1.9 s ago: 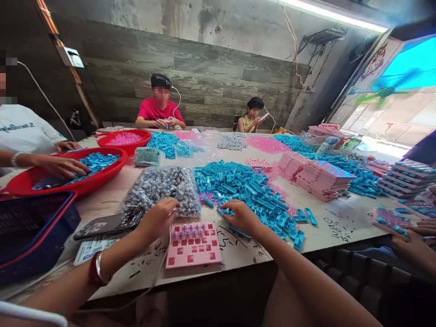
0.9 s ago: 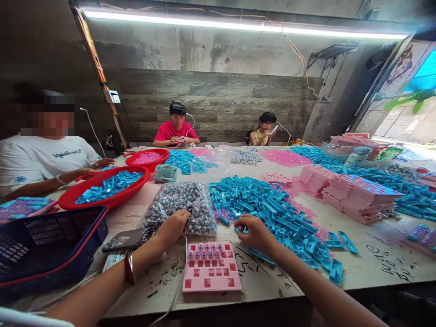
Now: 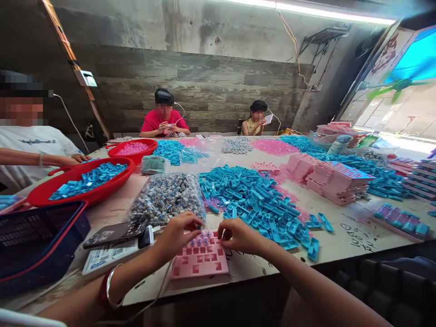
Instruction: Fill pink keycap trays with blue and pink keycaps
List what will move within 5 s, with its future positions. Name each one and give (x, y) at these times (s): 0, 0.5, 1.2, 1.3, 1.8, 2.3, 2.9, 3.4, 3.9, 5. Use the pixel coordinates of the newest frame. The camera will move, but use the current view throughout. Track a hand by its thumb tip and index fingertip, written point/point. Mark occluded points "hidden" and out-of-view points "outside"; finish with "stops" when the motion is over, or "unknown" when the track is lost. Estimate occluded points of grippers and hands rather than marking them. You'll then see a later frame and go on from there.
left hand: (201, 230)/(202, 229) (213, 242)/(213, 243) (211, 241)/(213, 239) (211, 241)/(213, 237) (208, 242)/(211, 232) (210, 240)/(213, 236) (211, 241)/(215, 234) (211, 241)/(215, 239) (209, 240)/(210, 238) (173, 217)/(179, 217)
right hand: (226, 244)/(219, 242) (225, 243)/(219, 241) (224, 242)/(219, 242) (223, 239)/(219, 238) (217, 240)/(213, 238) (216, 243)/(212, 244) (215, 243)/(213, 247) (214, 243)/(214, 246) (214, 242)/(212, 247) (226, 212)/(221, 215)

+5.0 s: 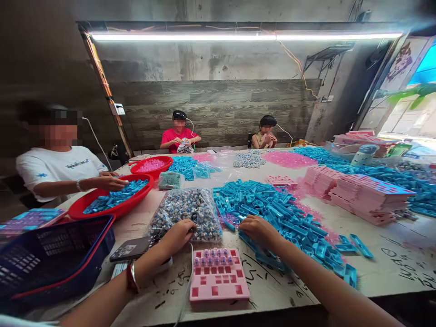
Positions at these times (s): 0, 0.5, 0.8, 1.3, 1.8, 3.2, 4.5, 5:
left hand: (190, 233)/(196, 233) (188, 234)/(194, 237) (189, 233)/(193, 238) (193, 228)/(198, 229) (194, 227)/(198, 226) (238, 260)/(241, 261) (240, 259)/(240, 251) (240, 259)/(242, 251)
right hand: (243, 230)/(238, 233) (245, 226)/(240, 227) (245, 239)/(241, 241) (245, 257)/(234, 255) (244, 260)/(236, 258) (257, 256)/(250, 253) (242, 263)/(240, 265) (238, 263)/(238, 269)

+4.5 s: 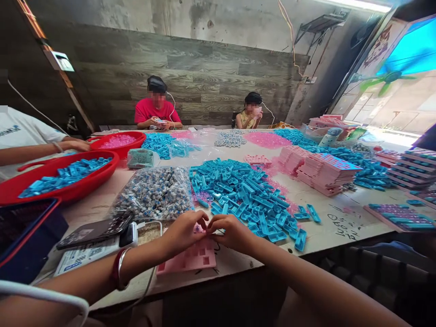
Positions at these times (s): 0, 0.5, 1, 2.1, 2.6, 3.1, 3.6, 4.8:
pink keycap tray: (188, 253) (188, 253) (188, 253) (188, 253) (188, 253) (189, 243) stops
left hand: (208, 233)/(209, 226) (208, 233)/(211, 226) (208, 237)/(211, 226) (199, 229)/(208, 230) (157, 205)/(165, 203) (166, 209)/(168, 208) (180, 240)/(180, 245) (180, 236)/(183, 242)
right hand: (210, 236)/(207, 239) (206, 237)/(205, 242) (205, 236)/(207, 241) (211, 204)/(206, 204) (212, 212)/(207, 211) (209, 244)/(201, 243) (209, 243)/(203, 242) (202, 245)/(196, 245)

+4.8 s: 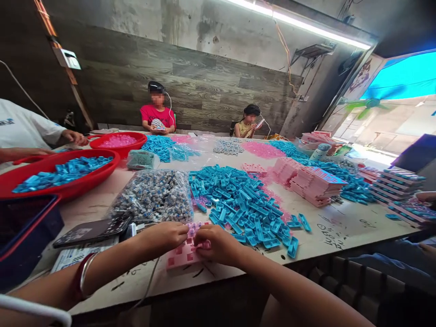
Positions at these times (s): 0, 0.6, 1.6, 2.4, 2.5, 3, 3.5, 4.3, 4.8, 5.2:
left hand: (180, 239)/(183, 245) (181, 244)/(186, 239) (180, 240)/(179, 241) (182, 242)/(180, 244) (182, 242)/(180, 244) (180, 240)/(179, 241) (181, 243)/(180, 250) (155, 208)/(162, 207) (154, 209)/(162, 212) (155, 204)/(160, 207)
right hand: (201, 249)/(195, 249) (196, 243)/(190, 241) (181, 243)/(183, 249) (180, 244)/(180, 253) (181, 243)/(181, 254) (187, 244)/(180, 247) (190, 246)/(185, 246) (232, 228)/(225, 230) stops

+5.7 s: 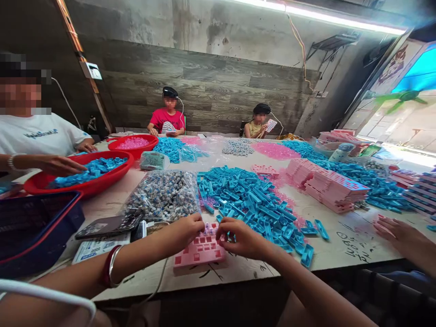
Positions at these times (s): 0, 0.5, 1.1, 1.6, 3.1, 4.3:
left hand: (200, 233)/(205, 238) (199, 242)/(201, 245) (196, 240)/(196, 247) (198, 241)/(197, 245) (194, 239)/(198, 243) (196, 242)/(196, 247)
right hand: (225, 241)/(217, 242) (211, 257)/(204, 253) (213, 250)/(204, 247) (216, 251)/(209, 249) stops

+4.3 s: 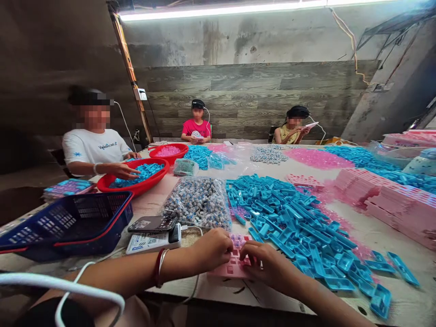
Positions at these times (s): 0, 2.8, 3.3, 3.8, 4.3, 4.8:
left hand: (228, 253)/(228, 258) (226, 247)/(232, 250) (219, 250)/(225, 245) (228, 249)/(228, 251) (229, 248)/(228, 254) (229, 249)/(228, 251)
right hand: (251, 265)/(242, 265) (242, 266)/(238, 258) (236, 252)/(233, 247) (239, 245)/(237, 242) stops

